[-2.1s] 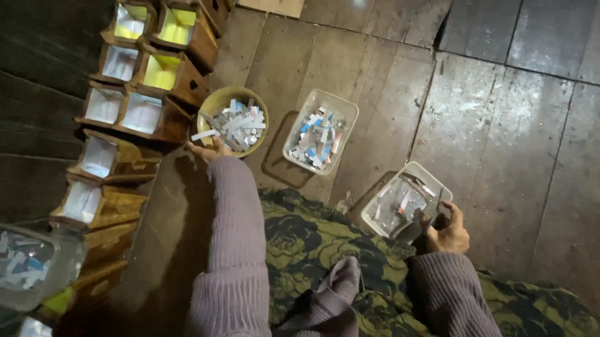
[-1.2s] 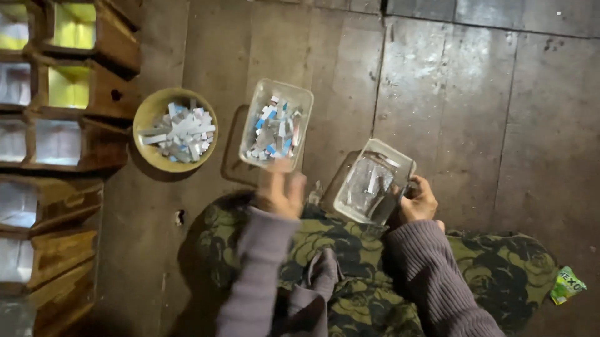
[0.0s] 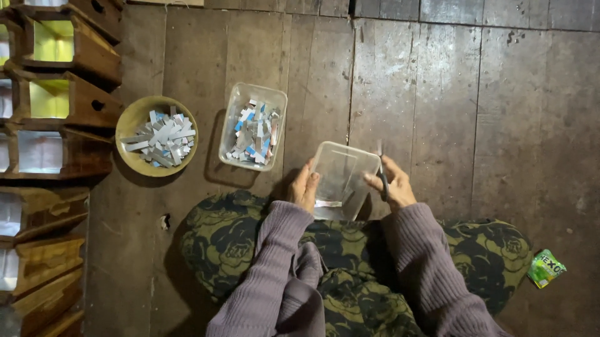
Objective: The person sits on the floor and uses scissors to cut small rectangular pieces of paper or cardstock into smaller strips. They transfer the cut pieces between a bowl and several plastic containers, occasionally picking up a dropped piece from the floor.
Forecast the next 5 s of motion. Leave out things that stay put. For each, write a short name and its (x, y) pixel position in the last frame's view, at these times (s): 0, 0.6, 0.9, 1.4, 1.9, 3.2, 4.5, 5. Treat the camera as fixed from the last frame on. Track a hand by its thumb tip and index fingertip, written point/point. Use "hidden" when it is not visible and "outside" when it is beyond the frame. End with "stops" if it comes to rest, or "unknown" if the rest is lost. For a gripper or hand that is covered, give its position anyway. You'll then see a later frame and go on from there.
clear rectangular plastic container: (342, 182) (348, 173) (353, 144) (328, 58) outside outside outside outside
black-handled scissors: (382, 173) (391, 177) (402, 152) (418, 113) (411, 114) stops
bunch of white paper scraps: (328, 203) (330, 199) (338, 166) (321, 84) (327, 3) outside outside outside
left hand: (314, 177)/(313, 163) (318, 168)/(318, 159) (326, 127)/(328, 126) (312, 59)/(295, 39) outside outside (355, 13)/outside (343, 12)/outside
right hand: (360, 177)/(372, 150) (367, 173)/(367, 166) (379, 153)/(383, 138) (406, 100)/(427, 93) (396, 109)/(419, 98) stops

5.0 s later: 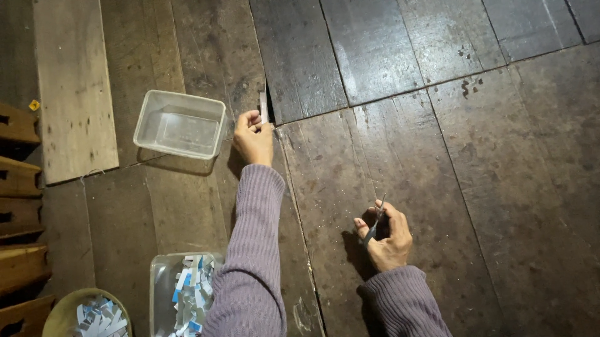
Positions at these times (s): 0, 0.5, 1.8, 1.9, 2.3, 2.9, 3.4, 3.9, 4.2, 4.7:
black-handled scissors: (376, 224) (375, 224) (375, 224) (375, 225) (376, 225) (377, 224) (377, 223) (378, 226) (339, 187) (234, 127)
small grey-white paper strip: hidden hidden hidden hidden hidden hidden hidden (308, 206) (216, 252) (192, 318)
left hand: (265, 127)/(257, 114) (264, 121)/(248, 110) (257, 111)/(251, 108) (259, 115)/(251, 111) (264, 154)/(263, 153) (265, 120)/(263, 119) (273, 114)/(273, 113) (302, 201)/(305, 195) (218, 271)/(215, 240) (189, 325)/(202, 311)
right hand: (357, 221)/(378, 203) (357, 222)/(378, 203) (357, 221)/(377, 203) (357, 221)/(378, 203) (357, 221)/(378, 203) (358, 221)/(379, 202) (359, 221)/(380, 202) (363, 217)/(386, 201) (316, 193)/(333, 175) (216, 138)/(243, 123)

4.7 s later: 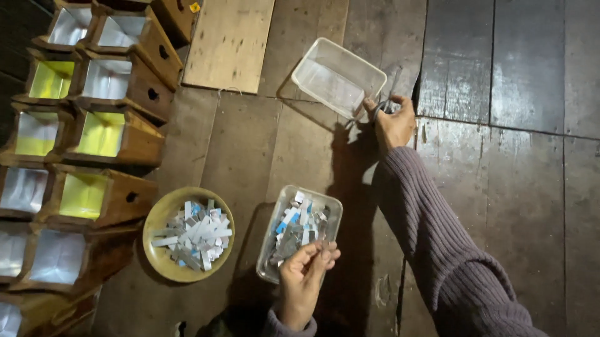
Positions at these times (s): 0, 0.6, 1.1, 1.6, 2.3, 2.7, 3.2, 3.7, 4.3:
clear rectangular plastic container: (338, 79) (424, 193) (378, 282) stops
black-handled scissors: (386, 98) (458, 241) outside (420, 334) (396, 326) (395, 326) (397, 329) (405, 329) (400, 329)
small grey-white paper strip: (325, 247) (277, 244) (377, 317) (366, 299) (382, 308) (383, 312) (384, 314) (379, 310) (386, 319)
left hand: (327, 252)/(331, 246) (281, 251)/(276, 230) (383, 327)/(385, 312) (376, 303)/(372, 292) (383, 310)/(383, 304) (387, 313)/(389, 309) (387, 314)/(388, 308) (382, 314)/(384, 289) (380, 324)/(386, 298)
right hand: (368, 102)/(391, 98) (445, 229)/(457, 225) (414, 336)/(426, 318) (392, 336)/(403, 307) outside/(394, 312) outside/(394, 313) outside/(394, 315) outside/(399, 316) outside/(397, 323)

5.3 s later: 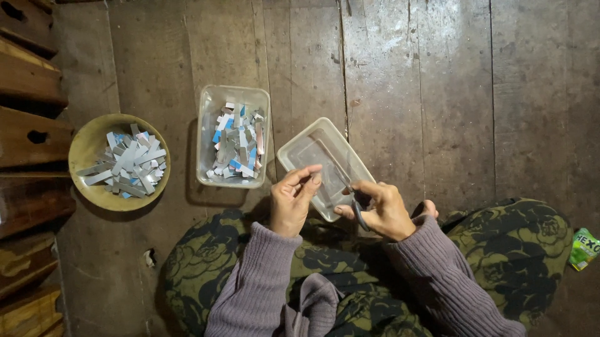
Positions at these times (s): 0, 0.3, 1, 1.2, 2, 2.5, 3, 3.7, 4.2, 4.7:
clear plastic container of paper strips: (233, 137) (233, 137) (233, 137) (233, 137) (233, 137) (233, 137) (233, 136) (154, 88) (119, 75) (119, 75)
black-handled scissors: (355, 199) (344, 198) (344, 198) (346, 197) (348, 199) (346, 196) (373, 182) (376, 183) (403, 160) (457, 155)
small grey-white paper strip: (314, 175) (323, 184) (326, 185) (327, 186) (328, 189) (322, 187) hidden hidden hidden hidden
left hand: (321, 176)/(318, 166) (324, 187)/(317, 165) (328, 188)/(319, 172) (331, 188)/(318, 172) (328, 193)/(321, 174) (324, 191)/(316, 175) (207, 169)/(189, 162) (189, 112)/(198, 106) (27, 311)/(27, 305) outside
right hand: (337, 212)/(344, 194) (344, 213)/(342, 190) (346, 213)/(343, 191) (340, 212)/(344, 189) (354, 214)/(348, 196) (347, 208)/(350, 198) (357, 188)/(373, 170) (359, 194)/(372, 177) (399, 162)/(399, 151) (434, 158)/(443, 153)

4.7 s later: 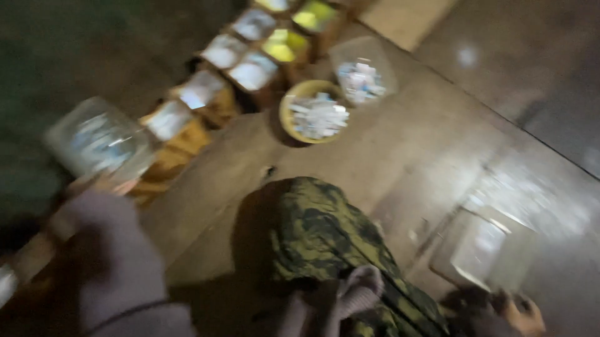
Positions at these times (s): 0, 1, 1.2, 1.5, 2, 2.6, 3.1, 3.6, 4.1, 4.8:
yellow round bowl: (315, 111) (315, 111) (315, 111) (315, 111) (315, 111) (315, 111) (315, 111) (304, 112) (301, 118) (448, 225)
clear rectangular plastic container: (489, 251) (489, 251) (489, 251) (489, 251) (489, 251) (479, 245) (498, 255) (476, 251) (475, 250) (472, 243)
clear plastic container of paper strips: (96, 140) (413, 202) (419, 207) (422, 209) (438, 212) (382, 150) (384, 158) (390, 160) stops
clear plastic container of paper strips: hidden (455, 215) (470, 218) (516, 227) stops
black-handled scissors: (516, 301) (469, 288) (467, 287) (473, 287) (477, 288) (480, 288) (493, 307) (487, 304) (490, 301) (511, 295)
left hand: (110, 208)/(102, 205) (380, 209)/(376, 196) (383, 211)/(384, 195) (385, 207)/(382, 199) (393, 209)/(391, 206) (349, 169)/(345, 165) (355, 166)/(349, 163) (304, 143)/(293, 143) (291, 153)/(268, 132) (419, 245)/(408, 203)
right hand: (494, 288)/(503, 292) (458, 285)/(467, 284) (458, 283)/(468, 282) (463, 282)/(473, 283) (465, 284)/(475, 285) (467, 284)/(478, 285) (484, 293)/(495, 296) (478, 290)/(489, 293) (486, 289)/(497, 298) (507, 312)/(507, 312)

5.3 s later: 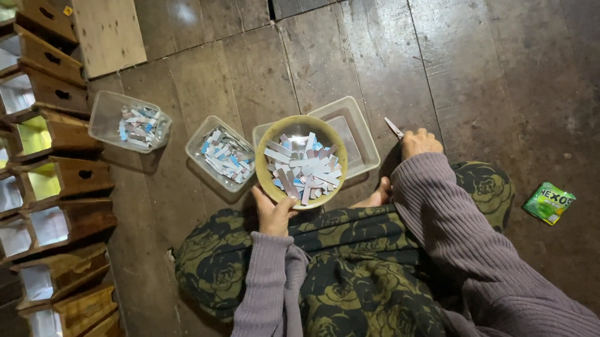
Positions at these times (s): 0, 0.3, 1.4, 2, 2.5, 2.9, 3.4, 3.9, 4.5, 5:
yellow round bowl: (301, 163) (310, 162) (312, 156) (316, 154) (321, 148) (323, 146) (322, 144) (329, 141) (289, 116) (304, 78)
clear rectangular plastic container: (345, 136) (345, 136) (345, 136) (345, 136) (345, 136) (345, 136) (345, 136) (345, 136) (347, 143) (396, 140)
left hand: (295, 200)/(263, 178) (305, 198)/(275, 178) (320, 193)/(283, 178) (328, 187)/(288, 175) (337, 183)/(294, 168) (341, 178)/(299, 163) (342, 185)/(302, 166) (346, 184)/(309, 163) (304, 151)/(260, 142) (308, 104)/(267, 114)
right hand: (412, 150)/(411, 143) (341, 164)/(349, 140) (327, 160)/(332, 142) (334, 149)/(338, 140) (315, 167)/(316, 150) (326, 161)/(330, 143) (331, 149)/(334, 142) (337, 149)/(340, 145) (374, 153)/(374, 146) (427, 152)/(427, 141)

